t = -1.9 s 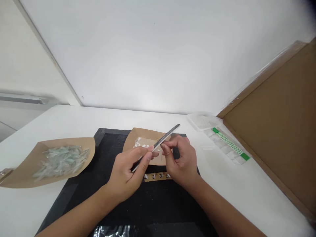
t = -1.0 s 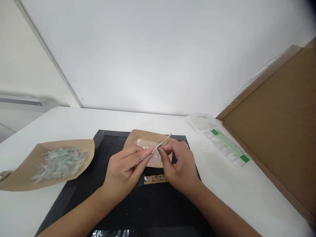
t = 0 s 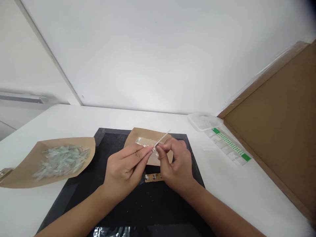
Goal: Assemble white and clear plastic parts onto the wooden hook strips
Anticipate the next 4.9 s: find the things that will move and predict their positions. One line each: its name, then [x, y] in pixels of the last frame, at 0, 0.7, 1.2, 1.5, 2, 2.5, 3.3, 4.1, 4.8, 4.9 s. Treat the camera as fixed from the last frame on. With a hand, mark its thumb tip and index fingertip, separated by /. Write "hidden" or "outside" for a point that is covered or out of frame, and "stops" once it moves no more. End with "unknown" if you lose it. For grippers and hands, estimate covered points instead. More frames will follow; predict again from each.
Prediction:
black curved nail file: [153, 148] [152, 146] [153, 146] [154, 147] [153, 147] [155, 148] [141, 140] [144, 146] stops
translucent pale green nail tip: [156, 147] [159, 142] [157, 144] [157, 147] [158, 145] [157, 149] [159, 146] [162, 160] [163, 170] [163, 170]
left hand: [147, 153]/[156, 146] [147, 153]/[157, 145] [147, 152]/[157, 144] [148, 154]/[157, 145] [147, 153]/[156, 146] [147, 155]/[156, 146] [142, 142]/[144, 135] [158, 160]/[164, 157] [160, 169]/[164, 166] [160, 168]/[162, 162]
right hand: [162, 143]/[163, 151] [162, 142]/[164, 150] [160, 144]/[161, 153] [161, 144]/[163, 152] [162, 142]/[164, 151] [161, 145]/[163, 155] [161, 147]/[165, 152] [169, 162]/[171, 170] [162, 170]/[169, 173] [162, 168]/[168, 171]

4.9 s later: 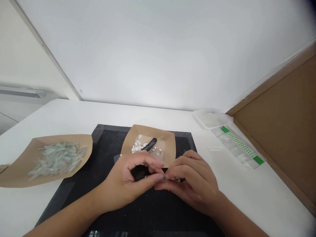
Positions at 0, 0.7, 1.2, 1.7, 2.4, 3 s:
translucent pale green nail tip: [164, 177] [164, 175] [157, 178] [156, 178] [155, 179] [155, 180]
left hand: [161, 175]/[164, 167] [147, 160]/[155, 157] [133, 154]/[144, 137] [142, 162]/[156, 155] [145, 174]/[151, 171] [145, 171]/[149, 163]
right hand: [163, 174]/[170, 178] [160, 178]/[169, 172] [154, 191]/[161, 173] [153, 189]/[159, 171] [153, 198]/[159, 172] [153, 184]/[162, 185]

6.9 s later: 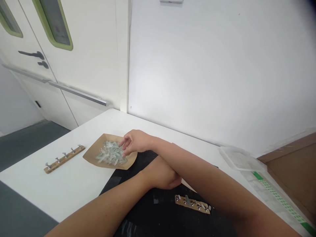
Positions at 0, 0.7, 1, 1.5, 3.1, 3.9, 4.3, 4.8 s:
translucent pale green nail tip: hidden [125, 142] [129, 135] [188, 151] hidden [207, 186] [213, 194] [206, 189]
left hand: [182, 177]/[185, 173] [182, 173]/[178, 174] [182, 168]/[180, 169] [191, 163]/[185, 154] [133, 143]/[131, 151] [202, 191]/[213, 189] [208, 196]/[218, 201] [202, 187]/[202, 187]
right hand: [125, 160]/[120, 148] [126, 150]/[125, 139] [128, 139]/[129, 130] [193, 154]/[194, 146] [206, 185]/[210, 184] [203, 187]/[208, 185] [207, 204]/[213, 199] [204, 194]/[206, 195]

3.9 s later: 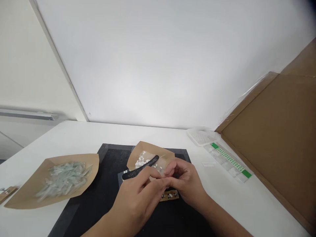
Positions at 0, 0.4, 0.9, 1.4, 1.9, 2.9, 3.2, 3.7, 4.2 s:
black curved nail file: [142, 169] [142, 169] [142, 169] [144, 168] [144, 168] [158, 171] [156, 170] [154, 167] [153, 166]
translucent pale green nail tip: [163, 178] [167, 185] [164, 180] [170, 162] [169, 163] [168, 167] [164, 166] [163, 161] [161, 159]
left hand: [159, 185]/[168, 179] [162, 190]/[170, 191] [160, 181]/[161, 180] [142, 161]/[140, 153] [144, 166]/[140, 164] [157, 174]/[159, 182] [155, 174]/[156, 179] [153, 171]/[155, 177] [150, 172]/[156, 170]
right hand: [160, 181]/[167, 175] [161, 198]/[169, 189] [161, 187]/[164, 187] [173, 159]/[172, 165] [171, 160]/[173, 169] [171, 166]/[172, 172] [167, 166]/[168, 171] [165, 162]/[168, 171] [163, 163]/[165, 170]

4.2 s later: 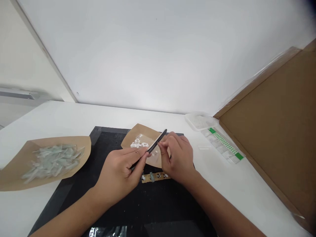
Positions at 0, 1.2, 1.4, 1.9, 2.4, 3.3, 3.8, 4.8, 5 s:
translucent pale green nail tip: [159, 143] [155, 143] [156, 141] [152, 151] [157, 146] [158, 147] [160, 147] [158, 149] [160, 146]
left hand: [147, 156]/[153, 153] [146, 155]/[150, 155] [146, 155]/[149, 157] [145, 155]/[148, 157] [145, 150]/[150, 145] [147, 150]/[151, 146] [148, 154]/[153, 146] [148, 154]/[152, 145] [149, 155]/[154, 147]
right hand: [161, 146]/[163, 154] [158, 145]/[161, 153] [159, 144]/[161, 152] [155, 146]/[159, 154] [160, 147]/[161, 149] [162, 150]/[162, 150] [163, 149]/[162, 153] [162, 147]/[162, 142] [163, 145]/[163, 146]

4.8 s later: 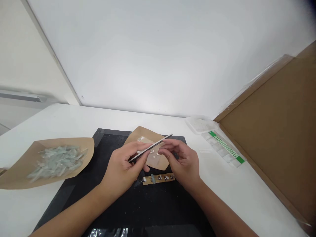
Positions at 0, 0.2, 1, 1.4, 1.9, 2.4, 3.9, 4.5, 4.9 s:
translucent pale green nail tip: [159, 149] [161, 147] [161, 147] [156, 149] [155, 151] [161, 144] [156, 148] [162, 142] [158, 149]
right hand: [163, 148]/[162, 143] [164, 146]/[164, 146] [164, 148]/[165, 152] [160, 148]/[161, 154] [159, 149]/[160, 154] [164, 146]/[165, 149] [160, 146]/[162, 153] stops

